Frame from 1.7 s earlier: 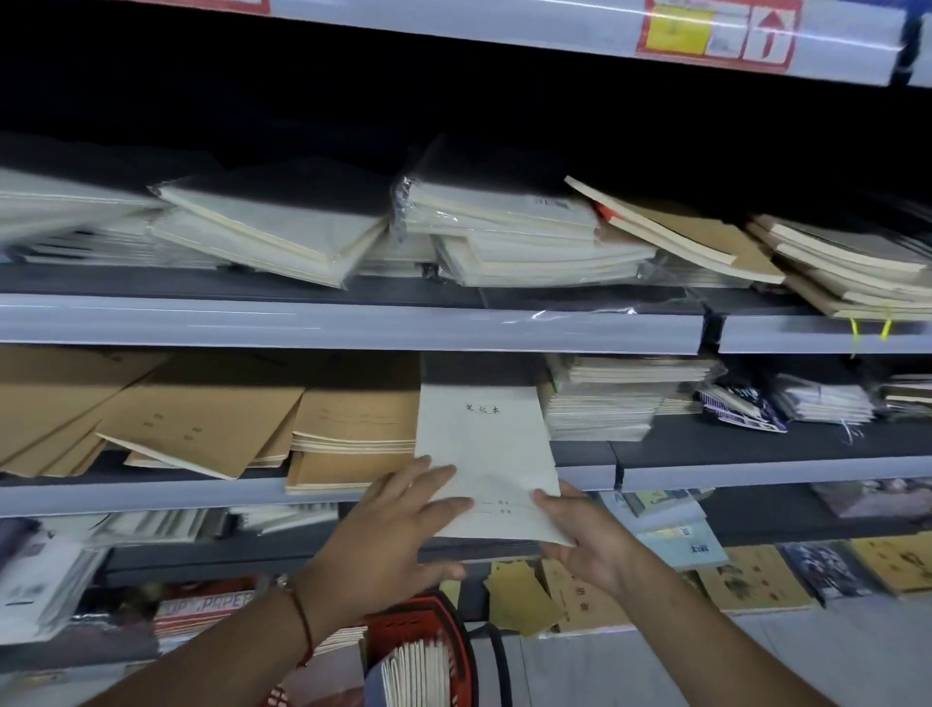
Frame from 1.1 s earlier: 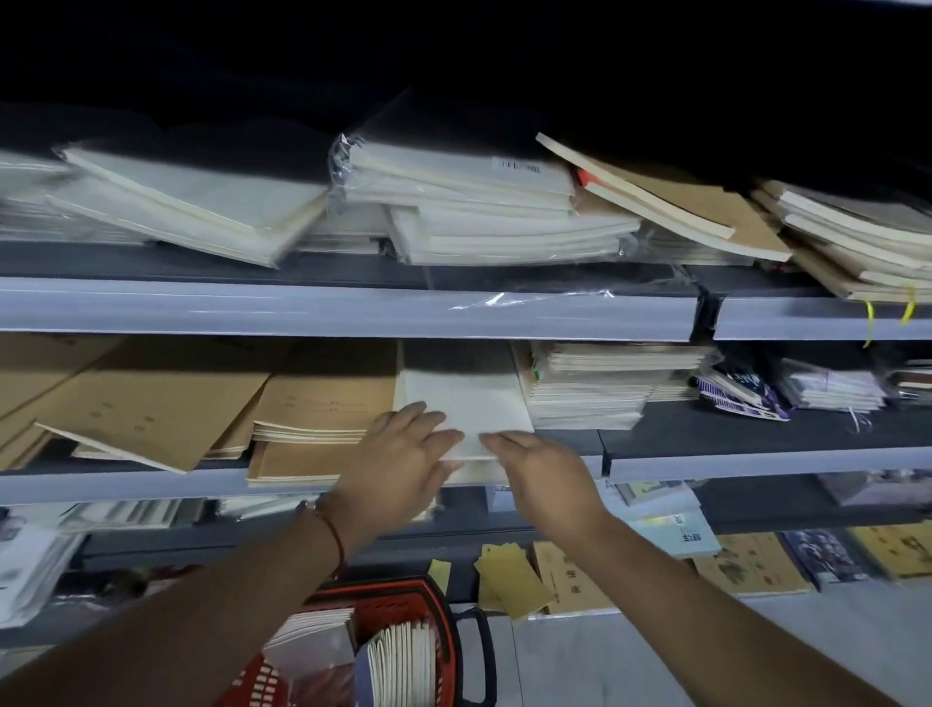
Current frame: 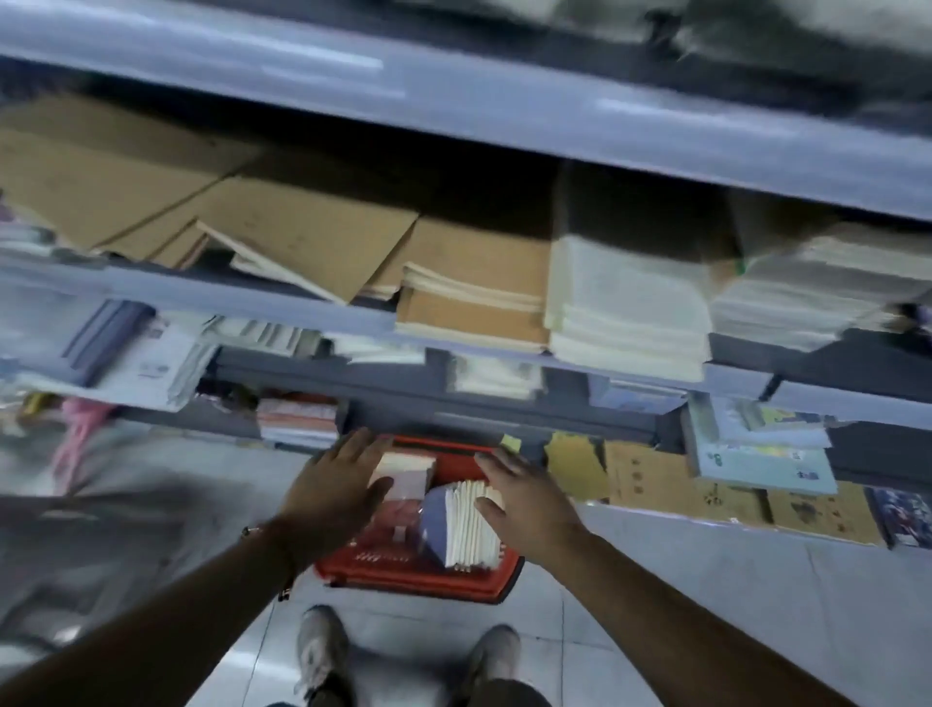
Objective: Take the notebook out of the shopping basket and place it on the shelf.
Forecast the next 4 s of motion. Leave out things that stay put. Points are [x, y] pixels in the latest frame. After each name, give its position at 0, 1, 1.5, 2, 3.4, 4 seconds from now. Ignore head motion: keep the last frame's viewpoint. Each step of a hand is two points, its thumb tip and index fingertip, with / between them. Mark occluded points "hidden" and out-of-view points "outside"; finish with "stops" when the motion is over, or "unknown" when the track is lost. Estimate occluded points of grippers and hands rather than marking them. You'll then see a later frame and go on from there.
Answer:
white notebook: [400, 485] [400, 485] [391, 497] [383, 506] [545, 444] [637, 386]
left hand: [391, 473]/[387, 430] [372, 486]/[372, 467] [362, 495]/[367, 489] [358, 492]/[359, 495] [526, 486]/[532, 454] [645, 378]/[610, 320]
right hand: [475, 488]/[476, 440] [389, 493]/[399, 471] [405, 492]/[402, 487] [401, 489]/[402, 487] [622, 431]/[607, 412] [691, 414]/[677, 391]

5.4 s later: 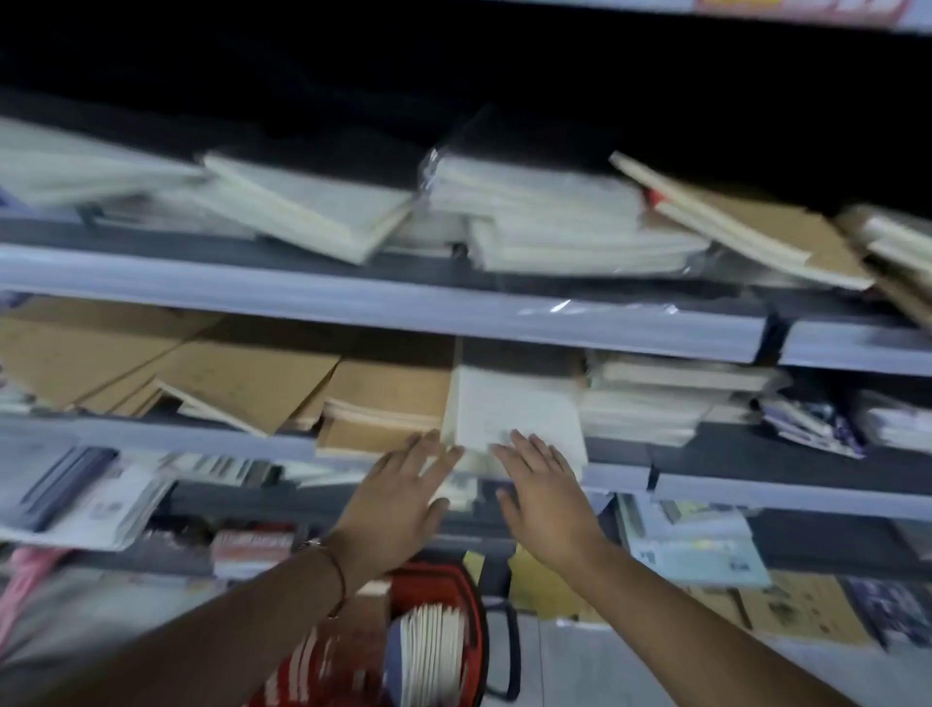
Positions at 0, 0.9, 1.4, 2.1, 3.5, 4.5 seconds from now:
brown kraft notebook: [337, 604] [337, 604] [337, 604] [328, 631] [345, 490] [383, 415]
left hand: [444, 505]/[459, 450] [273, 640]/[279, 609] [314, 616]/[316, 589] [307, 613]/[305, 617] [271, 516]/[283, 501] [305, 499]/[350, 461]
right hand: [500, 481]/[493, 435] [327, 638]/[353, 617] [355, 623]/[364, 592] [366, 605]/[366, 605] [372, 517]/[376, 505] [342, 481]/[381, 423]

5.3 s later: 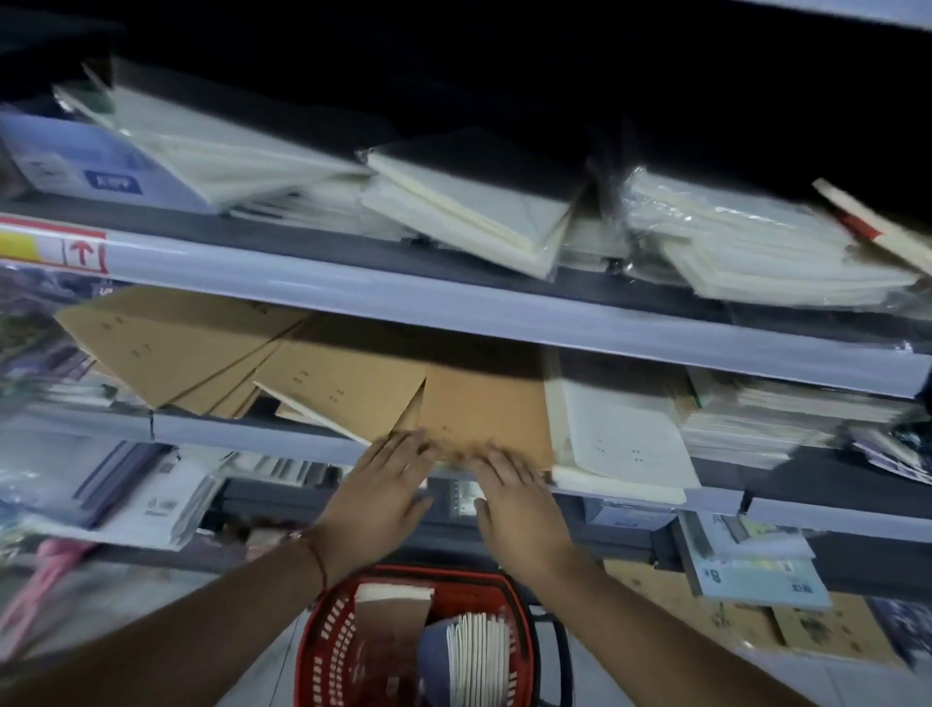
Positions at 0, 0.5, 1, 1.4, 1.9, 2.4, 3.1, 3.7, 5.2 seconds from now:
brown kraft notebook: [390, 620] [390, 620] [390, 620] [390, 620] [386, 636] [371, 633] [378, 604] [458, 526] [489, 386]
left hand: [428, 505]/[438, 450] [295, 704]/[292, 661] [356, 642]/[355, 622] [364, 628]/[369, 592] [361, 650]/[362, 648] [348, 603]/[347, 610] [317, 510]/[331, 516] [414, 565]/[416, 540] [468, 427]/[483, 396]
right hand: [480, 496]/[467, 446] [408, 673]/[418, 631] [387, 654]/[412, 632] [402, 624]/[405, 597] [416, 635]/[414, 632] [407, 598]/[404, 596] [426, 622]/[421, 602] [513, 538]/[504, 523] [524, 443]/[496, 401]

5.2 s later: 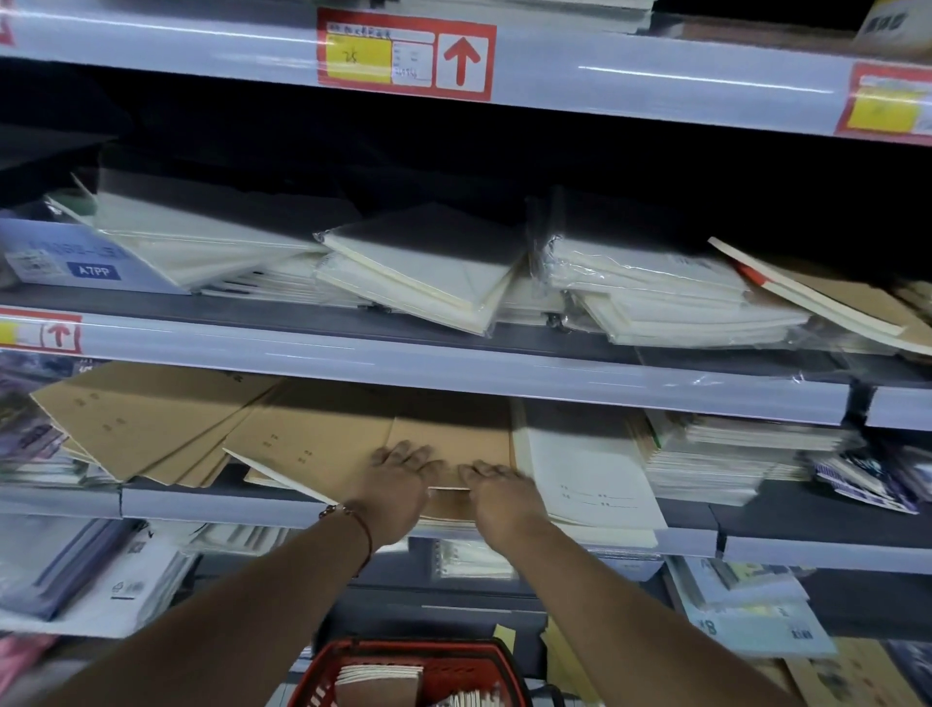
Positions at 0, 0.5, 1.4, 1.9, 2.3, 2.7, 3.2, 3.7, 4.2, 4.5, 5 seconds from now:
brown kraft notebook: [375, 693] [375, 693] [375, 693] [375, 693] outside outside [369, 677] [409, 633] [429, 564] [431, 547] [441, 508]
left hand: [432, 482]/[446, 450] [390, 556]/[400, 511] outside outside/[346, 672] outside outside [316, 628]/[325, 623] [344, 618]/[354, 601] [352, 574]/[360, 568] [361, 541]/[364, 499] [401, 609]/[424, 573]
right hand: [488, 495]/[460, 455] [440, 534]/[428, 492] outside [387, 704]/[393, 673] outside outside/[413, 698] [393, 690]/[399, 675] [450, 650]/[450, 634] [483, 597]/[472, 583] [484, 601]/[475, 572] [465, 567]/[480, 527]

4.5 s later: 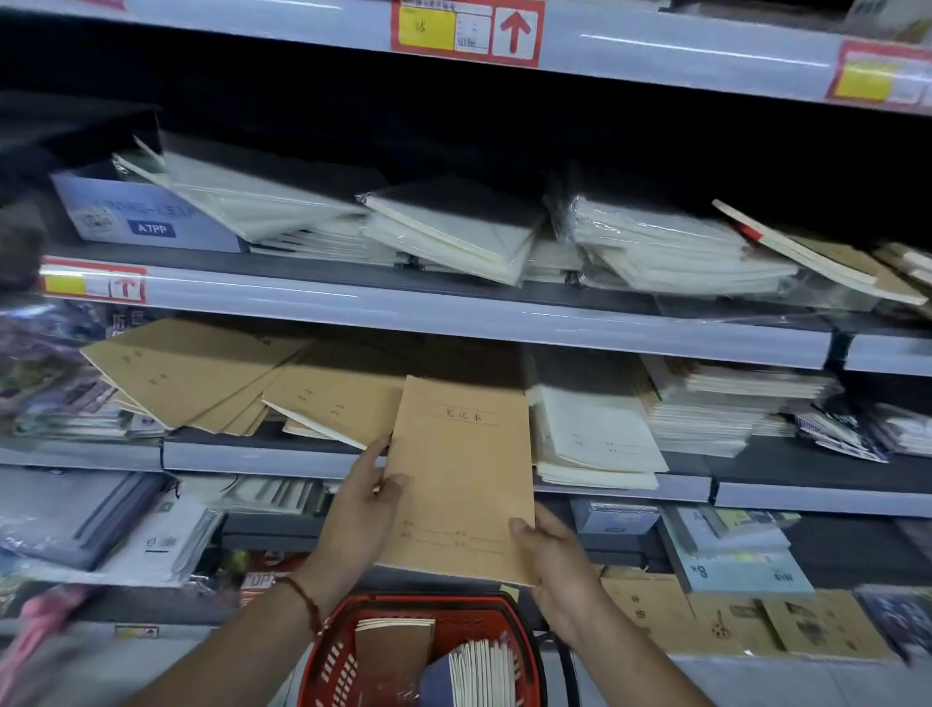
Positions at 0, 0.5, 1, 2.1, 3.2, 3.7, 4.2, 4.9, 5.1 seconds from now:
brown kraft notebook: [462, 481] [469, 447] [470, 388] [456, 397] stops
brown kraft notebook: [393, 652] [393, 652] [393, 652] [393, 652] [393, 652] [390, 670] [378, 677] [374, 573] [381, 554]
left hand: [405, 469]/[408, 431] [441, 528]/[458, 501] [458, 421]/[464, 396] [342, 639]/[339, 586] [366, 662]/[369, 629] [360, 673]/[366, 660] [361, 656]/[351, 666] [331, 493]/[338, 497] [331, 453]/[348, 456]
right hand: [511, 525]/[502, 502] [497, 491]/[506, 461] [514, 439]/[480, 400] [438, 614]/[429, 571] [401, 660]/[404, 624] [413, 664]/[410, 661] [406, 646]/[406, 644] [406, 580]/[418, 569] [423, 558]/[433, 543]

